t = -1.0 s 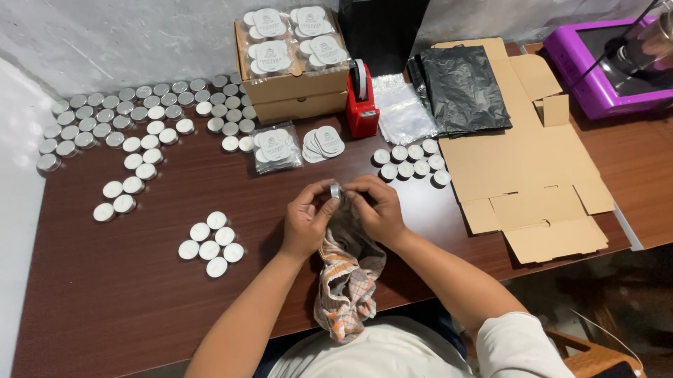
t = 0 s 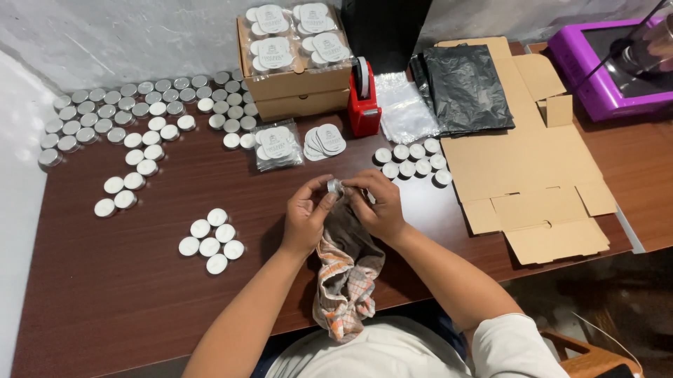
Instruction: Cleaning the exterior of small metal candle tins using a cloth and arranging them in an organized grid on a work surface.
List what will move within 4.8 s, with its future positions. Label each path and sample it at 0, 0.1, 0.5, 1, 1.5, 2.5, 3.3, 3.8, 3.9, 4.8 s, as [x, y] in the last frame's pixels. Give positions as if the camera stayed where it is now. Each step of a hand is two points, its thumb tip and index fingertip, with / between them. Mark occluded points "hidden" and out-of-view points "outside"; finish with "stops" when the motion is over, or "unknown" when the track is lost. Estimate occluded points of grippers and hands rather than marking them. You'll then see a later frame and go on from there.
checked orange and grey cloth: [347, 271] [348, 270] [347, 274] [353, 268] [352, 268] [353, 260] [352, 260] [361, 259] [358, 259] [356, 273]
small metal candle tin: [334, 187] [332, 187] [339, 195] [423, 178] [430, 183] stops
small metal candle tin: [217, 217] [217, 217] [217, 217] [217, 217] [217, 217] [217, 217] [258, 182] [319, 195] stops
left hand: [337, 195]/[333, 176] [335, 195]/[330, 177] [346, 201]/[340, 182] [355, 224]/[361, 217] [351, 224]/[356, 217] [225, 228]/[209, 205] [261, 189]/[262, 176] [313, 186]/[326, 185] [317, 190]/[324, 183] [321, 193]/[323, 179]
right hand: [350, 185]/[344, 180] [344, 189]/[339, 177] [344, 206]/[332, 183] [422, 188]/[427, 167] [426, 194]/[431, 179] [386, 190]/[376, 190] [383, 190]/[385, 191] [365, 166]/[350, 166] [344, 178]/[335, 173] [333, 189]/[327, 185]

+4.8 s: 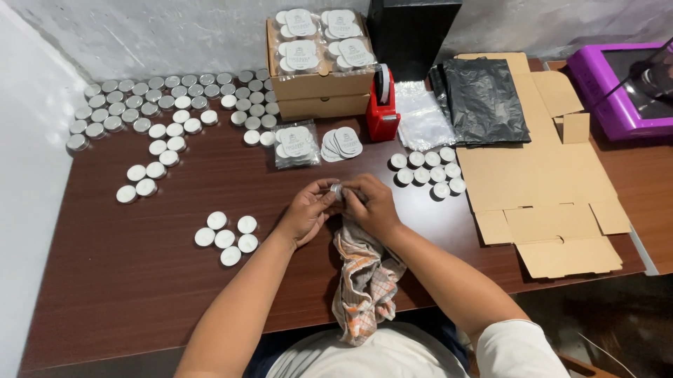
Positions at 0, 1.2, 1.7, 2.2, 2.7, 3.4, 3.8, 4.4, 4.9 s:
small metal candle tin: [336, 192] [336, 190] [333, 188] [331, 182] [327, 179] [327, 181] [326, 180] [322, 177] [328, 183]
left hand: [335, 193]/[337, 179] [330, 186]/[340, 184] [332, 192]/[332, 179] [328, 188]/[326, 173] [324, 185]/[321, 171] [324, 182]/[326, 170] [317, 178]/[325, 172] [317, 179]/[322, 167] [321, 185]/[326, 170]
right hand: [348, 189]/[341, 184] [340, 199]/[335, 193] [338, 198]/[334, 192] [337, 202]/[329, 188] [338, 204]/[327, 184] [344, 196]/[337, 171] [340, 206]/[328, 184] [343, 205]/[331, 181] [357, 186]/[356, 171]

